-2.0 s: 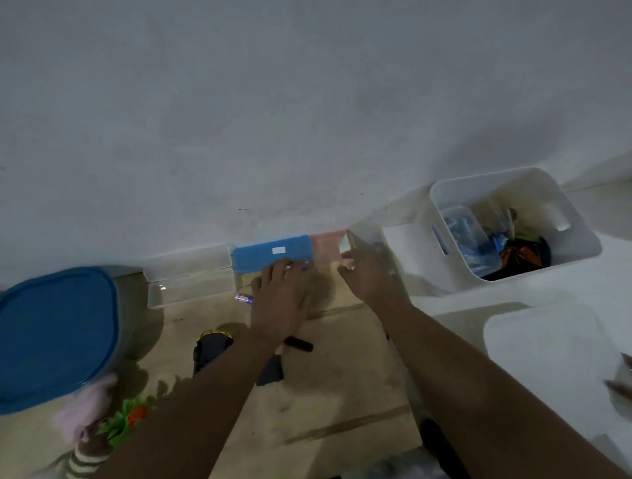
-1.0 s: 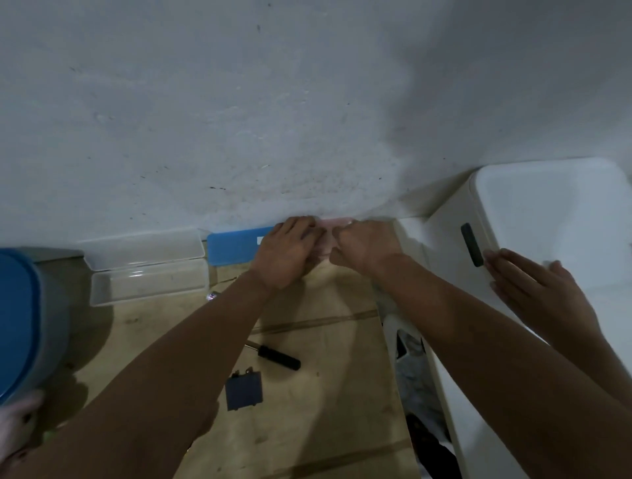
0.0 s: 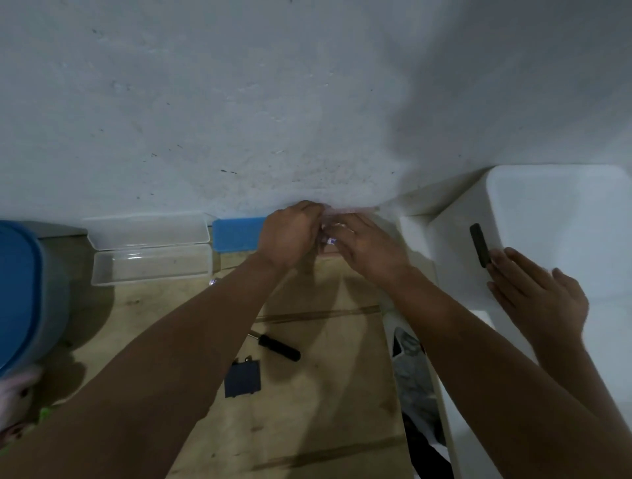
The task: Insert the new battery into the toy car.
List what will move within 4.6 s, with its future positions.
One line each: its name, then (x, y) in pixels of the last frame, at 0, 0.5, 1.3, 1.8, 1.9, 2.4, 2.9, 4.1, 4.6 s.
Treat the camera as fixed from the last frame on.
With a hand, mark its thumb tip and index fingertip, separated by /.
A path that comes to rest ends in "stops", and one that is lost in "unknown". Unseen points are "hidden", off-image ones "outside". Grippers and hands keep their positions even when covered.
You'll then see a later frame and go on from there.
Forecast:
blue and white battery: (213, 282) (213, 282) (213, 282) (220, 291) (219, 287) (208, 284) (67, 433) (177, 287) (182, 309)
blue and white battery: hidden (247, 274) (247, 274) (247, 274) hidden hidden hidden hidden (199, 302)
blue and white battery: (330, 240) (317, 245) (293, 254) stops
gold toy car with black underside: (166, 361) (166, 361) (166, 361) (173, 380) (178, 377) (117, 376) (81, 438) (174, 301) (182, 326)
left hand: (317, 220)/(320, 210) (317, 259)/(319, 242) (195, 299)/(193, 267) (195, 394)/(159, 341) (196, 391)/(162, 339) (138, 376)/(106, 347) (19, 415)/(100, 398) (162, 290)/(170, 281) (160, 299)/(192, 304)
right hand: (342, 240)/(333, 231) (353, 267)/(348, 245) (307, 285)/(304, 264) (236, 300)/(228, 289) (224, 292)/(220, 277) (203, 297)/(198, 276) (48, 444)/(72, 415) (249, 290)/(239, 273) (198, 298)/(194, 282)

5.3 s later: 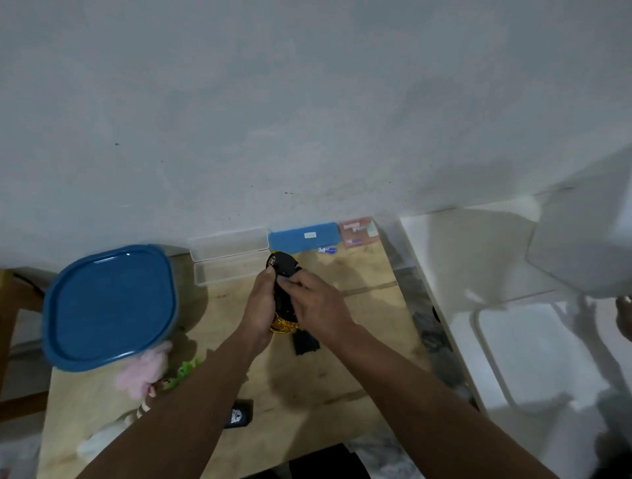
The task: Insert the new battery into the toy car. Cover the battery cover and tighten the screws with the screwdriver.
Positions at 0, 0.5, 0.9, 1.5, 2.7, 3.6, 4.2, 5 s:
blue and white battery: (279, 266) (285, 256) (275, 254) (250, 275) (249, 288) (242, 285) (225, 301) (175, 388)
blue and white battery: (284, 281) (284, 264) (275, 262) (253, 282) (253, 293) (245, 292) (230, 307) (186, 381)
blue and white battery: (327, 250) (324, 250) (324, 257) (305, 252) (257, 299) (248, 300) (235, 312) (202, 365)
gold toy car with black underside: (283, 291) (285, 266) (275, 264) (252, 285) (248, 297) (245, 294) (229, 310) (179, 400)
black battery cover: (305, 342) (305, 342) (305, 342) (305, 342) (305, 342) (304, 341) (305, 359) (216, 357)
left hand: (270, 271)/(291, 273) (268, 245)/(280, 249) (260, 246)/(271, 252) (235, 271)/(249, 268) (233, 281)/(257, 280) (227, 284)/(243, 280) (212, 297)/(232, 296) (164, 349)/(216, 353)
right hand: (289, 291)/(282, 277) (333, 259)/(330, 252) (327, 263)/(329, 251) (296, 259)/(298, 248) (272, 298)/(270, 293) (308, 343)/(308, 332) (316, 345)/(318, 351) (227, 338)/(228, 346)

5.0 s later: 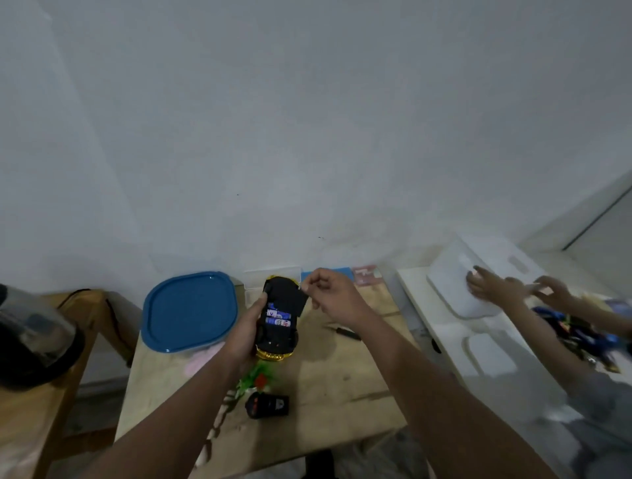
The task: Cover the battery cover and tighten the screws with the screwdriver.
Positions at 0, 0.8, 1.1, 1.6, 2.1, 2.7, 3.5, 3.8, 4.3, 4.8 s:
gold toy car with black underside: (279, 317) (276, 321) (275, 319) (269, 316) (270, 313) (281, 305) (305, 280) (317, 266) (322, 278) (304, 296)
black battery cover: (296, 301) (278, 313) (277, 312) (272, 312) (273, 309) (284, 299) (306, 278) (318, 264) (321, 280) (301, 299)
black-handled screwdriver: (345, 332) (345, 332) (345, 332) (345, 332) (345, 332) (345, 332) (345, 332) (345, 332) (345, 332) (331, 328)
left hand: (268, 295)/(291, 309) (263, 297)/(290, 307) (262, 296)/(288, 307) (258, 294)/(283, 304) (258, 289)/(284, 299) (277, 285)/(291, 285) (306, 266)/(310, 257) (322, 261)/(321, 247) (320, 263)/(322, 265) (301, 281)/(300, 281)
right hand: (306, 287)/(307, 290) (292, 295)/(291, 300) (290, 294)/(290, 297) (284, 294)/(284, 298) (282, 291)/(281, 293) (293, 285)/(291, 285) (311, 285)/(314, 261) (323, 267)/(327, 252) (345, 275)/(341, 265) (338, 330)/(331, 326)

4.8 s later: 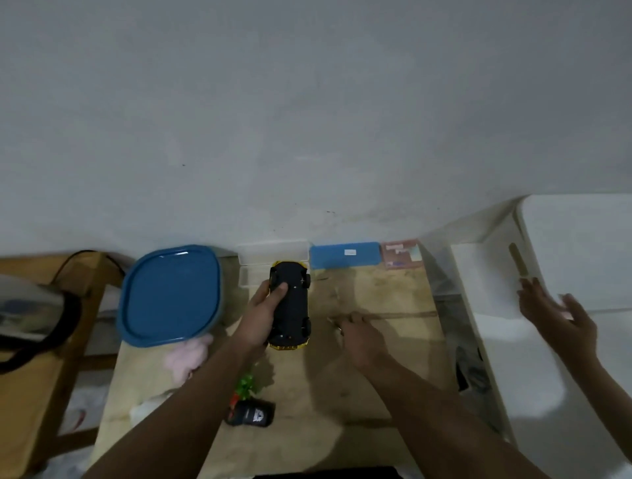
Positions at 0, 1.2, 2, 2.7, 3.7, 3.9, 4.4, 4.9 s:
gold toy car with black underside: (289, 305) (240, 342) (232, 338) (239, 343) (244, 346) (248, 349) (245, 347) (239, 347)
black battery cover: (290, 303) (244, 340) (241, 341) (249, 344) (254, 348) (257, 351) (254, 349) (249, 349)
black-handled screwdriver: (338, 327) (278, 352) (284, 357) (284, 341) (290, 341) (295, 343) (289, 340) (282, 341)
left hand: (286, 287)/(289, 281) (235, 320)/(240, 308) (231, 325)/(228, 299) (236, 332)/(235, 300) (242, 335)/(245, 307) (244, 339)/(248, 310) (242, 336)/(246, 311) (237, 334)/(239, 310)
right hand: (344, 332)/(338, 322) (279, 357)/(257, 334) (284, 352)/(266, 342) (273, 346)/(284, 344) (278, 347)/(296, 339) (278, 346)/(296, 341) (274, 346)/(299, 332) (271, 352)/(285, 337)

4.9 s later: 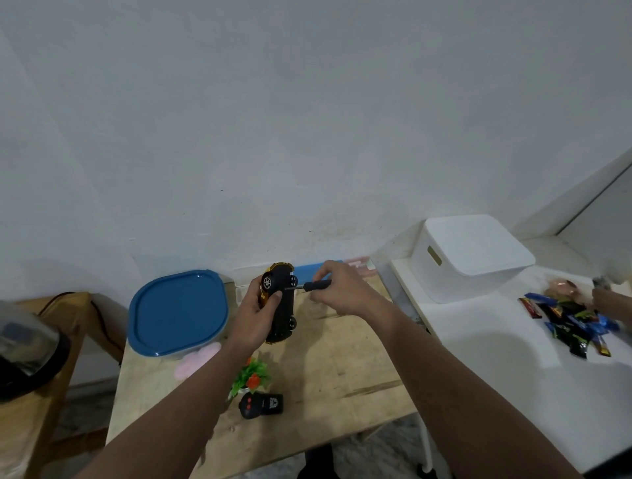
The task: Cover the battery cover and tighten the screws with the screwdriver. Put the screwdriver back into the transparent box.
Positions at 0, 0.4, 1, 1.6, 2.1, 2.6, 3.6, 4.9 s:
gold toy car with black underside: (278, 302) (278, 307) (283, 313) (284, 308) (290, 295) (285, 292) (288, 297) (320, 311)
black-handled screwdriver: (312, 285) (311, 289) (317, 293) (311, 291) (317, 277) (312, 274) (310, 286) (324, 274)
left hand: (277, 290)/(275, 276) (276, 295)/(275, 280) (279, 300)/(277, 284) (278, 296)/(275, 280) (282, 288)/(279, 274) (278, 287)/(274, 272) (280, 302)/(281, 279) (325, 316)/(296, 307)
right hand: (308, 291)/(314, 282) (302, 287)/(316, 287) (306, 291)/(320, 295) (301, 292)/(315, 286) (309, 280)/(319, 277) (302, 277)/(316, 278) (307, 280)/(322, 295) (319, 278)/(322, 286)

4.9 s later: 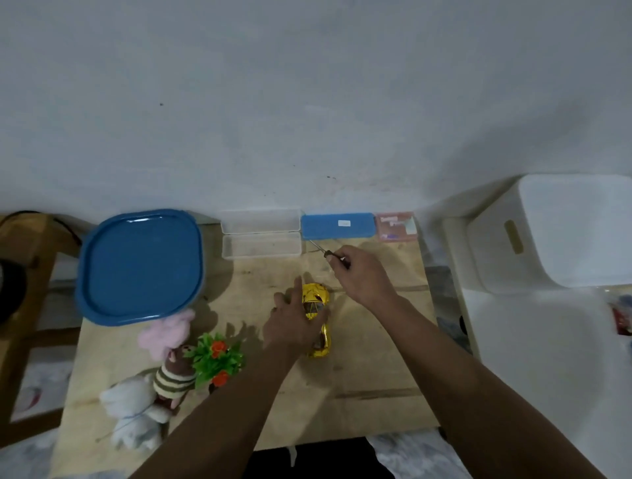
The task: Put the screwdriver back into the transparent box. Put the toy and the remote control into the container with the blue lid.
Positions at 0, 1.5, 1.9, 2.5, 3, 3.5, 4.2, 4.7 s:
gold toy car with black underside: (316, 319) (297, 312) stops
black-handled screwdriver: (336, 257) (258, 240) (258, 238) (258, 238) (258, 238) (258, 238) (258, 238) hidden
transparent hinged box: (262, 237) (254, 233) (254, 232) (253, 233) (241, 236) (173, 284) stops
blue container lid: (140, 267) (140, 267) (140, 267) (140, 267) (140, 267) (143, 265) (128, 265) (186, 209)
left hand: (329, 304)/(296, 277) (260, 255)/(209, 230) (259, 254)/(208, 232) (251, 261)/(231, 232) (247, 262)/(233, 230) (77, 310)/(66, 295) (82, 333)/(85, 307) (100, 316)/(96, 311)
right hand: (330, 255)/(333, 263) (274, 243)/(268, 218) (275, 238)/(273, 205) (283, 260)/(270, 238) (276, 260)/(264, 233) (190, 304)/(160, 277) (160, 306)/(147, 289) (209, 191)/(198, 168)

